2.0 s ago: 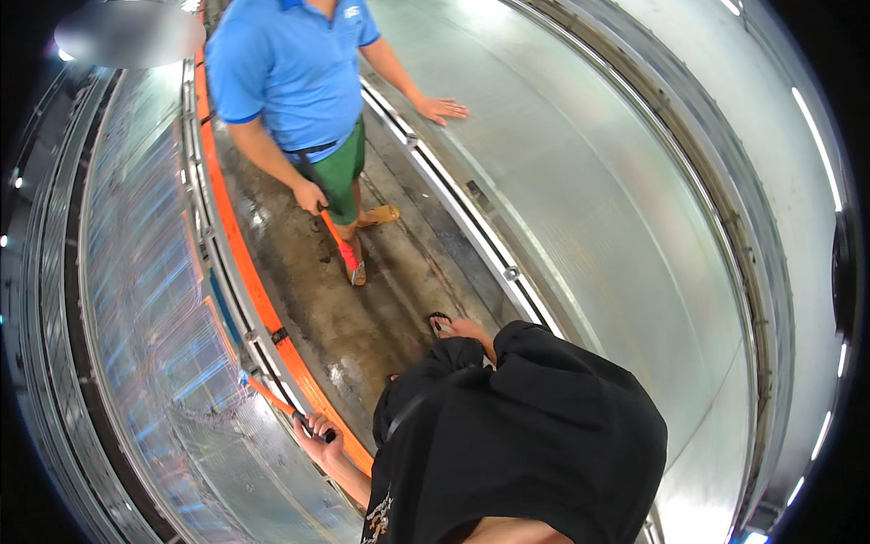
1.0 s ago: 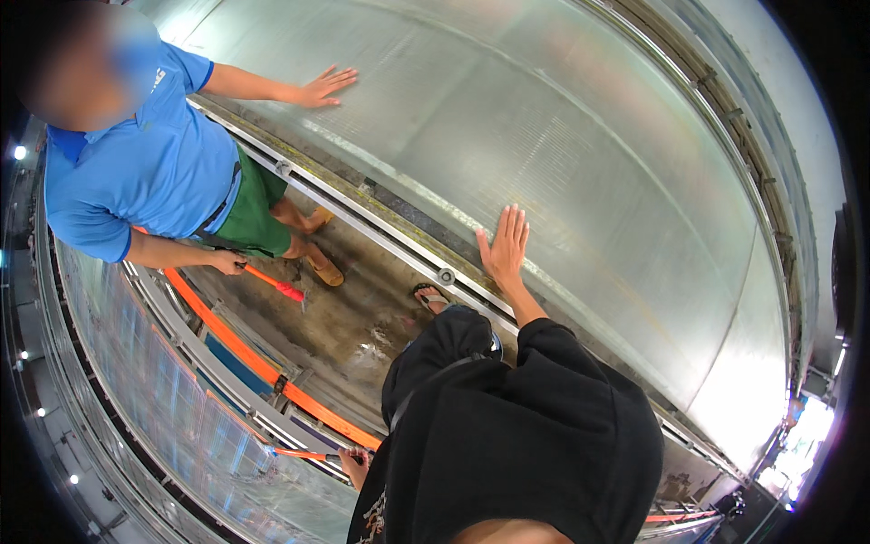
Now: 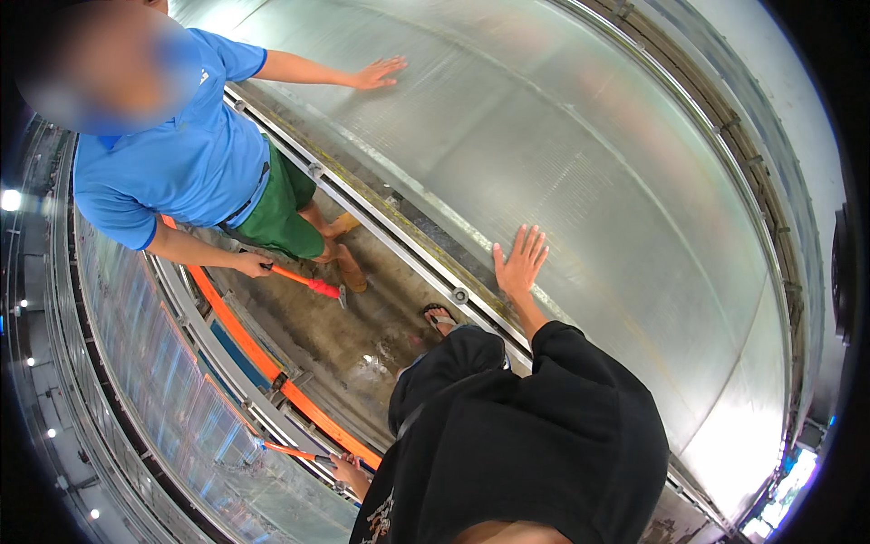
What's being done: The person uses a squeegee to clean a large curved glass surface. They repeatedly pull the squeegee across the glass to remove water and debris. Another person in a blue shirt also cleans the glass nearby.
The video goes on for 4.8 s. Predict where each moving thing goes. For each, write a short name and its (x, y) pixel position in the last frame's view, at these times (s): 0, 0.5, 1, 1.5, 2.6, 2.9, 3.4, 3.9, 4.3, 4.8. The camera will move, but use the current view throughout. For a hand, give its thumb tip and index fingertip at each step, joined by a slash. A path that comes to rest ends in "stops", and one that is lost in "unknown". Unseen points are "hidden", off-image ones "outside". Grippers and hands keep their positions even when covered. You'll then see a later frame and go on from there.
left hand: (329, 453)/(340, 455) (338, 448)/(342, 453) (337, 446)/(342, 452) (332, 440)/(336, 449) (323, 436)/(334, 436) (323, 426)/(336, 425) (320, 429)/(331, 426) (322, 426)/(332, 421) (319, 426)/(330, 422) (303, 435)/(320, 426)
right hand: (497, 245)/(526, 226) (520, 243)/(539, 225) (514, 226)/(532, 206) (494, 230)/(507, 206) (501, 263)/(529, 244) (487, 284)/(488, 259) (502, 222)/(519, 198) (471, 256)/(482, 239) (516, 214)/(538, 197) (516, 246)/(547, 236)

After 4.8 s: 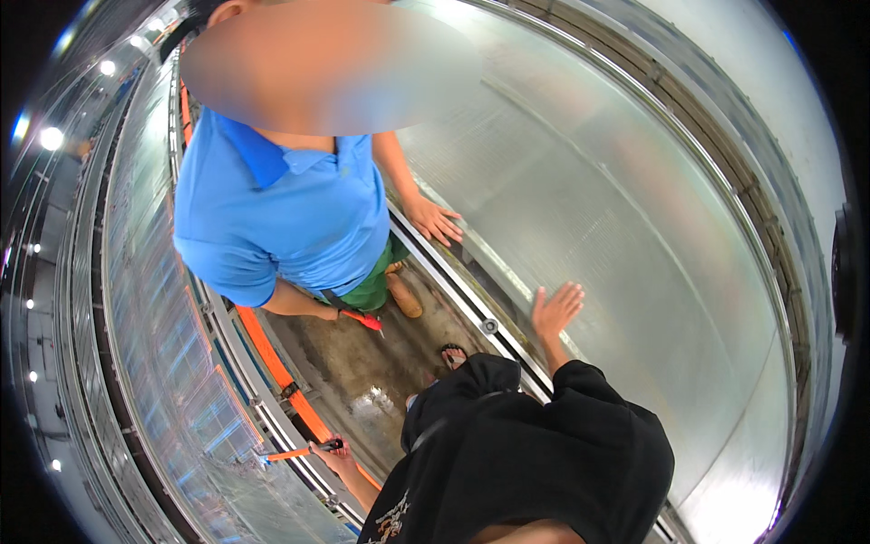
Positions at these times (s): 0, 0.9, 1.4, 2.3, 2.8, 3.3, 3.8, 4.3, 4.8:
orange long-handled scraper with black grip: (296, 453) (298, 454) (298, 452) (297, 452) (306, 452) (318, 459) (308, 473) (314, 485) (320, 494)
left hand: (307, 443)/(326, 438) (308, 446)/(328, 436) (313, 448)/(328, 441) (312, 450)/(326, 441) (325, 447)/(334, 443) (341, 453)/(358, 451) (322, 479)/(326, 471) (334, 495)/(340, 491) (332, 514)/(339, 512)
right hand: (543, 291)/(572, 284) (514, 307)/(529, 279) (576, 301)/(605, 309) (591, 312)/(616, 313) (578, 313)/(599, 313) (546, 310)/(559, 299) (549, 291)/(560, 276) (313, 311)/(310, 303) (312, 479)/(299, 481)

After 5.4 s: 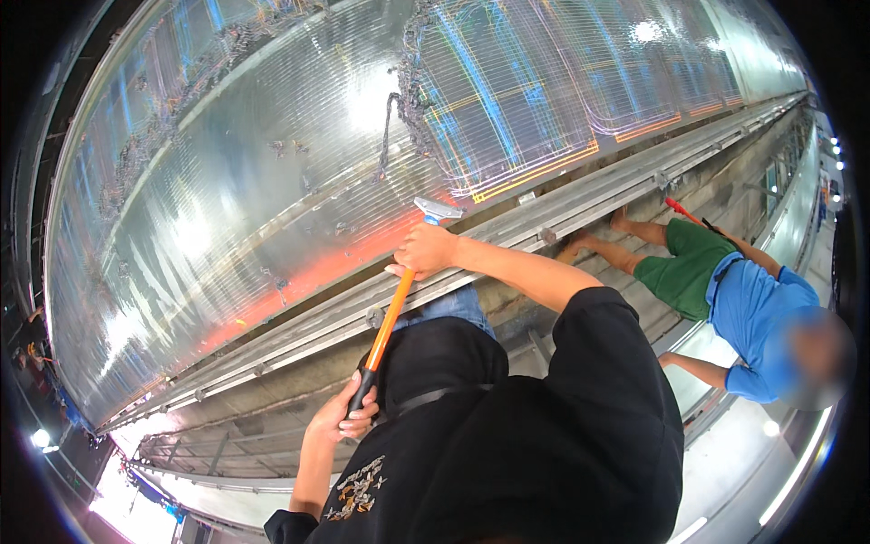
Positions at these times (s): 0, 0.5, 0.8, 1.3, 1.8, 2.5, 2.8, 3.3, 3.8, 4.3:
orange long-handled scraper with black grip: (394, 309) (381, 266) (369, 240) (335, 191) (310, 41) (404, 317) (405, 294) (381, 210) (325, 67) (324, 188)
left hand: (357, 371)/(366, 403) (318, 330)/(317, 378) (304, 306)/(303, 365) (261, 259)/(260, 319) (253, 65)/(242, 86) (362, 371)/(367, 408) (361, 344)/(364, 388) (317, 267)/(307, 331) (239, 117)/(236, 128) (278, 249)/(282, 285)
right hand: (395, 273)/(417, 261) (378, 235)/(406, 229) (362, 212)/(394, 205) (329, 163)/(365, 155) (321, 22)/(340, 23) (401, 257)/(423, 264) (407, 237)/(428, 241) (375, 181)/(398, 179) (337, 34)/(363, 47) (322, 146)/(350, 149)

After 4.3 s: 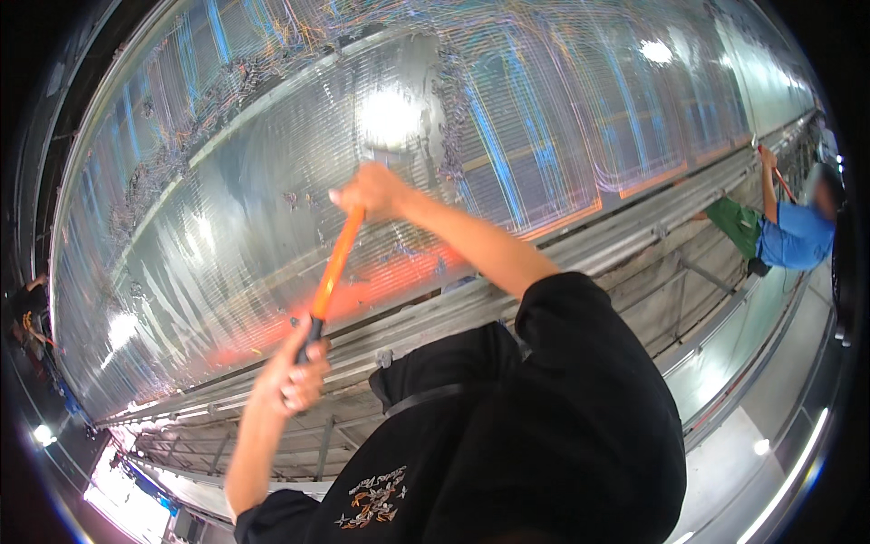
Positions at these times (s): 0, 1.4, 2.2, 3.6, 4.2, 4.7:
orange long-handled scraper with black grip: (340, 254) (364, 268) (429, 318) (434, 358) (387, 111) (428, 334)
left hand: (301, 317)/(308, 353) (324, 334)/(335, 372) (402, 375)/(400, 424) (405, 409)/(410, 443) (342, 163)/(351, 199) (405, 388)/(419, 424)
right hand: (336, 203)/(363, 204) (356, 218)/(378, 219) (425, 261)/(443, 264) (421, 297)/(437, 298) (376, 68)/(399, 76) (412, 268)/(432, 269)

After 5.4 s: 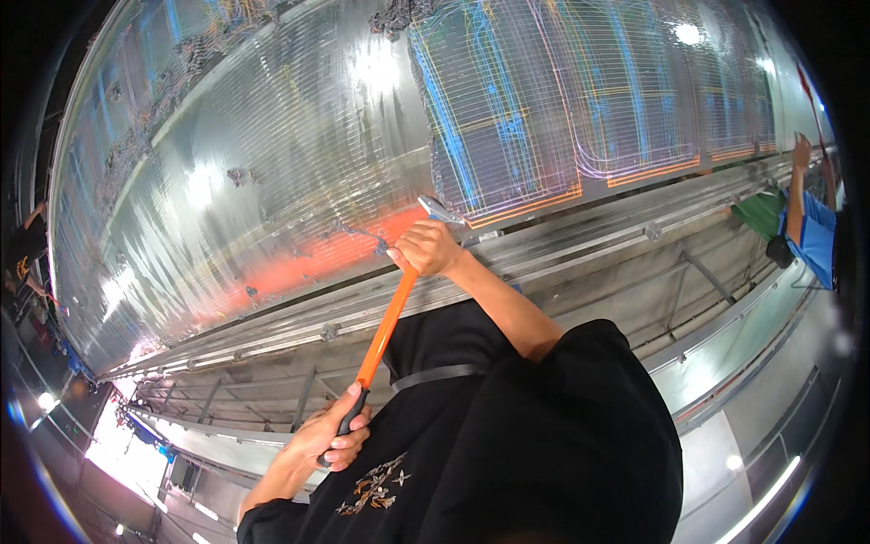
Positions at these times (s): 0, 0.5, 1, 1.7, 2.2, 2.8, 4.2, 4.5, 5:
orange long-handled scraper with black grip: (387, 322) (353, 217) (308, 71) (366, 231) (325, 33) (425, 347) (344, 136) (320, 24) (417, 340)
left hand: (353, 382)/(352, 427) (283, 306)/(279, 374) (243, 137)/(241, 173) (324, 316)/(330, 370) (274, 89)/(275, 120) (399, 405)/(403, 438) (276, 223)/(274, 294) (261, 76)/(261, 101) (390, 400)/(393, 434)
right hand: (392, 250)/(407, 251) (348, 166)/(375, 169) (308, 31)/(334, 37) (361, 170)/(386, 171) outside (409, 286)/(430, 287) (344, 78)/(380, 86) outside (404, 278)/(421, 277)

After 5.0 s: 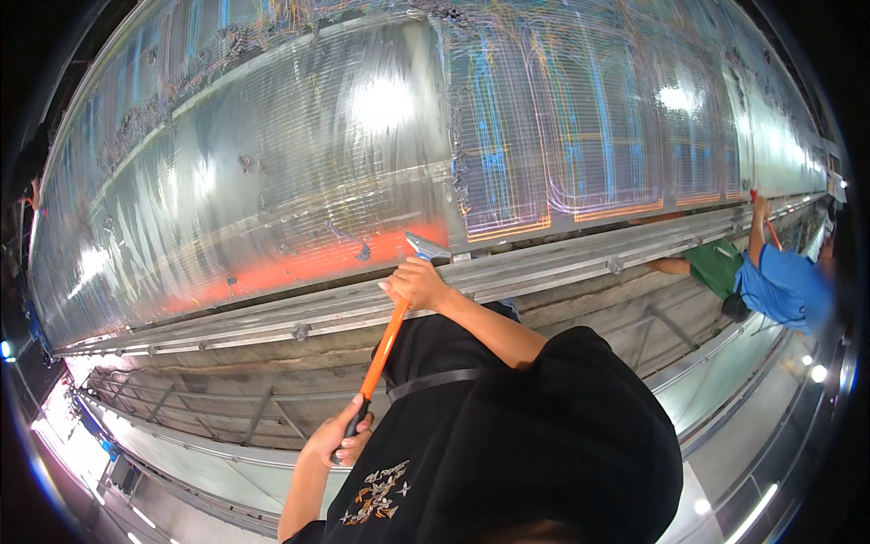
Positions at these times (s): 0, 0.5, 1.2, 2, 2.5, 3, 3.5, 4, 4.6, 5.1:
orange long-handled scraper with black grip: (387, 340) (377, 212) (351, 190) (408, 303) (388, 145) (377, 125) (418, 343) (406, 167) (391, 120) (444, 343)
left hand: (355, 392)/(354, 429) (330, 266)/(318, 326) (309, 240)/(313, 286) (377, 353)/(363, 403) (319, 188)/(303, 247) (329, 176)/(331, 210) (395, 393)/(396, 431) (362, 223)/(354, 280) (357, 166)/(363, 206) (424, 390)/(418, 429)
right hand: (381, 284)/(397, 286) (381, 161)/(398, 170) (347, 143)/(368, 149) (412, 243)/(427, 250) (381, 108)/(408, 120) (372, 84)/(392, 94) (407, 279)/(424, 281) (395, 123)/(419, 132) (381, 79)/(402, 91) (434, 279)/(450, 282)

